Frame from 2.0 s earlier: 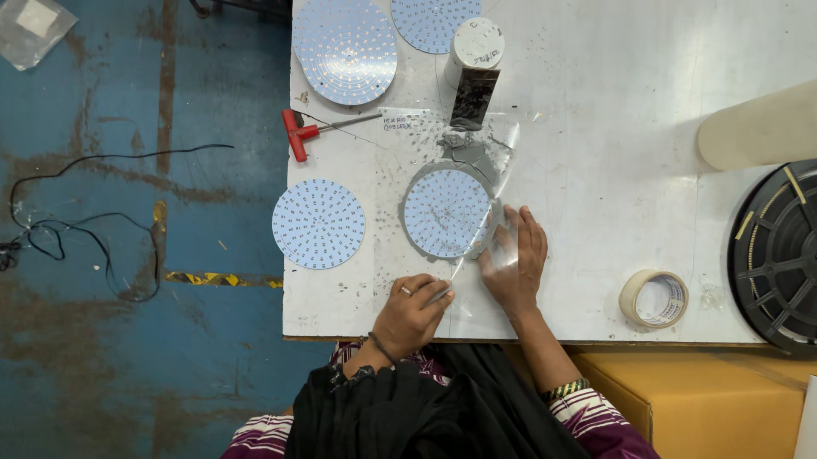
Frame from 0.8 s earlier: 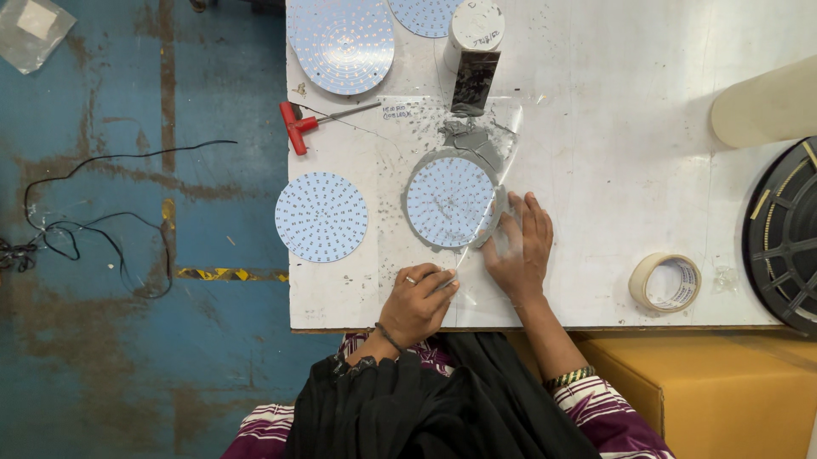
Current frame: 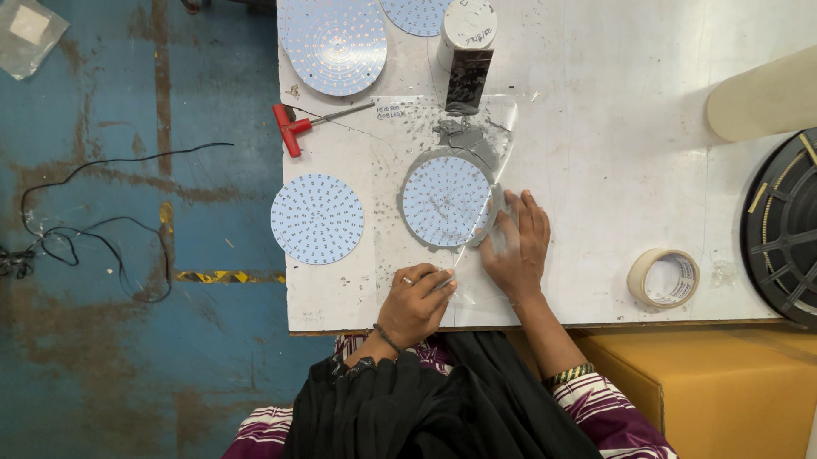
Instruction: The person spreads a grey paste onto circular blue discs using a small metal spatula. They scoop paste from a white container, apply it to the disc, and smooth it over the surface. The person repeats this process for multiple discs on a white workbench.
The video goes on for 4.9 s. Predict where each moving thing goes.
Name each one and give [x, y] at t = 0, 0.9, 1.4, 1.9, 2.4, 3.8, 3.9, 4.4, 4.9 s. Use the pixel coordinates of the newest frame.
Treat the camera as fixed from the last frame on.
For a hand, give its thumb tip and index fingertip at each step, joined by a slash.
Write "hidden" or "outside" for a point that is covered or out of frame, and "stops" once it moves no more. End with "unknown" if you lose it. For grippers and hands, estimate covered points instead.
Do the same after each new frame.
right hand: [482, 234]/[495, 209] [484, 233]/[494, 206] [484, 233]/[495, 208] [483, 233]/[495, 207] [485, 233]/[495, 205] [489, 232]/[499, 209] [487, 233]/[499, 209] [488, 232]/[503, 205] [551, 245]/[562, 212]

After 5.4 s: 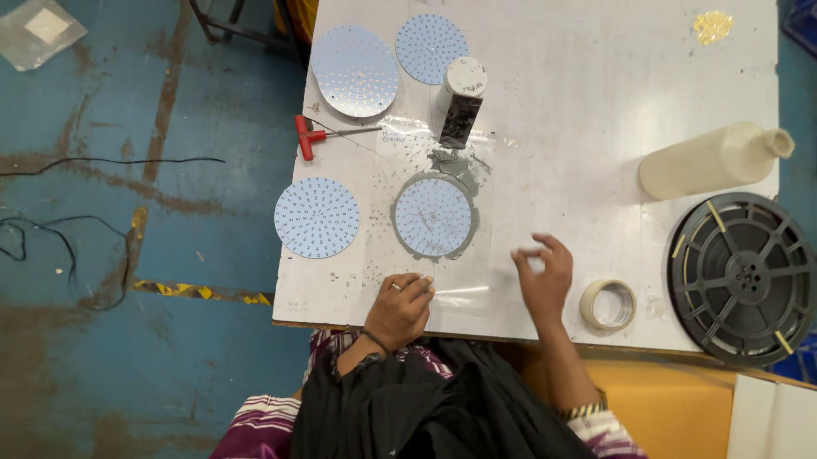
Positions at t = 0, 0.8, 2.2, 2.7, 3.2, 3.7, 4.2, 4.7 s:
small metal spatula: [460, 121] [440, 150] [441, 205] [444, 240] [414, 223] [399, 201] [421, 256] [467, 265]
left hand: [424, 306]/[430, 292] [429, 318]/[434, 301] [442, 328]/[442, 327] [448, 325]/[450, 319] [452, 327]/[448, 324] [447, 324]/[444, 324] [449, 334]/[444, 324] [449, 336]/[445, 327]
right hand: [514, 255]/[521, 253] [462, 150]/[453, 147] [478, 244]/[456, 222] [482, 262]/[457, 257] [431, 218]/[425, 211] [419, 185]/[416, 183] [470, 267]/[447, 260] [497, 268]/[480, 261]

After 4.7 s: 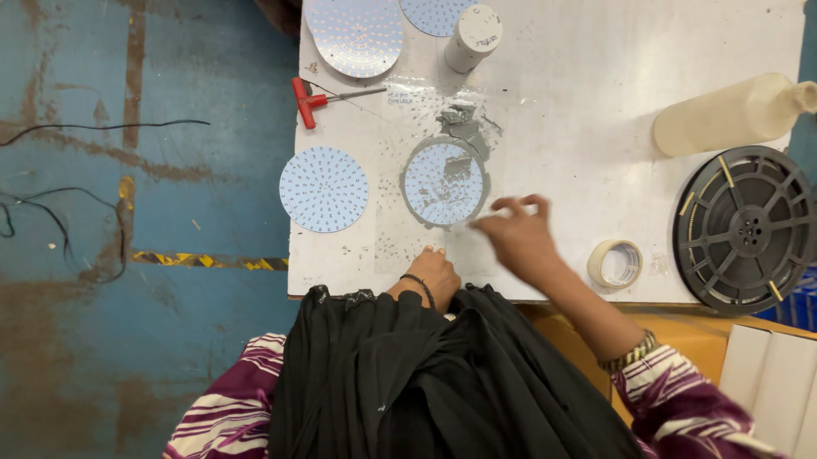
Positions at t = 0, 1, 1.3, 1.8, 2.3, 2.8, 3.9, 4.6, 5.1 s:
small metal spatula: [474, 226] [570, 199] [570, 199] [570, 199] [570, 199] [570, 199] [541, 178] [548, 86] [522, 90]
white paste jar: [471, 41] [446, 78] [476, 50] [471, 141] [462, 235] [510, 201] [452, 253] [424, 243] [418, 242]
white jar lid: [480, 28] [488, 34] [491, 36] [492, 134] [509, 239] [525, 204] [568, 228] stops
left hand: [445, 299]/[441, 290] [431, 190]/[414, 202] [465, 115]/[434, 44] [480, 173]/[486, 111] [456, 224]/[485, 255] [510, 230]/[508, 192] [452, 284]/[457, 248] [432, 271]/[428, 232] [429, 268]/[424, 230]
right hand: [495, 229]/[477, 222] [436, 98]/[438, 45] [480, 70]/[482, 16] [477, 167]/[459, 109] [530, 276]/[522, 286] [540, 212]/[532, 192] [527, 192]/[520, 163] [535, 100]/[533, 87] [520, 95]/[527, 87]

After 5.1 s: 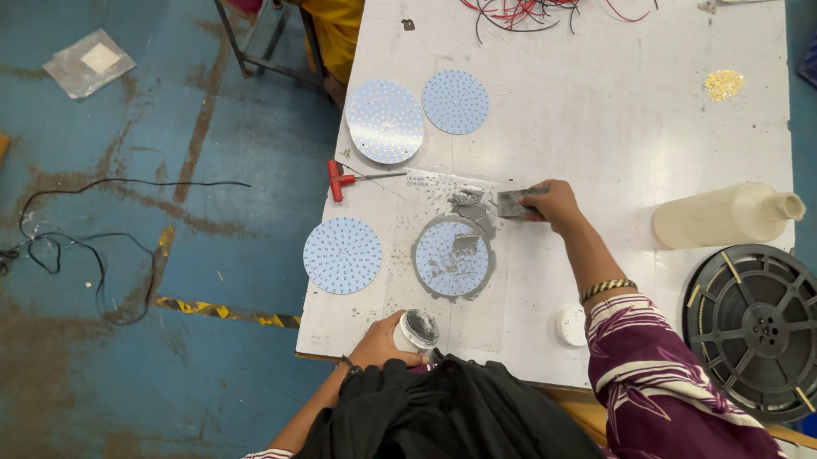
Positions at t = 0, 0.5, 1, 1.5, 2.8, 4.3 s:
small metal spatula: [518, 203] [488, 190] [469, 186] [457, 201] [514, 232] [515, 252]
white paste jar: [415, 331] [413, 335] [412, 337] [414, 336] [474, 216] [476, 223]
left hand: [423, 361]/[422, 320] [421, 365]/[418, 324] [420, 369]/[418, 327] [423, 366]/[420, 326] [488, 244]/[475, 204] [488, 248]/[471, 207]
right hand: [521, 200]/[527, 193] [499, 188]/[504, 181] [476, 186]/[479, 176] [463, 197]/[467, 188] [520, 242]/[510, 219] [513, 268]/[498, 255]

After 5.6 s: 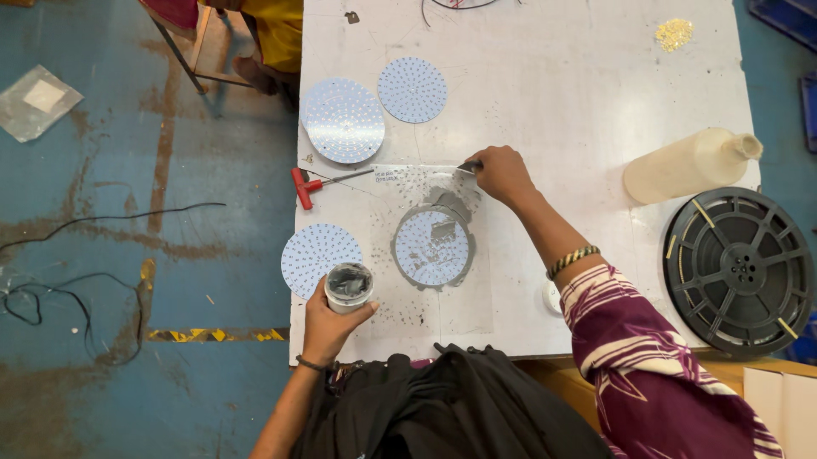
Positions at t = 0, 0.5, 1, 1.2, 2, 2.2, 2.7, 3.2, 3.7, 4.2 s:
small metal spatula: [468, 168] [519, 236] [525, 254] [525, 266] stops
white paste jar: [347, 288] [405, 246] [433, 256] [430, 261] [468, 272] [471, 260] [494, 186] [494, 220] [505, 230] [502, 211]
white jar lid: [553, 296] [553, 296] [553, 296] [553, 296] [497, 275] [498, 263] [516, 187] [523, 216] [533, 230] [521, 209]
left hand: [374, 305]/[356, 280] [415, 277]/[404, 231] [441, 288]/[435, 245] [439, 294]/[433, 249] [471, 294]/[478, 249] [469, 285]/[482, 240] [480, 207]/[498, 158] [478, 250]/[504, 206] [487, 263]/[511, 221] [497, 239]/[503, 190]
right hand: [477, 168]/[466, 165] [519, 238]/[521, 217] [511, 262]/[525, 237] [542, 303]/[560, 270] [499, 305]/[490, 259] [493, 301]/[486, 247] [504, 212]/[511, 158] [522, 257]/[503, 210] [541, 262]/[516, 221] [516, 212]/[516, 185]

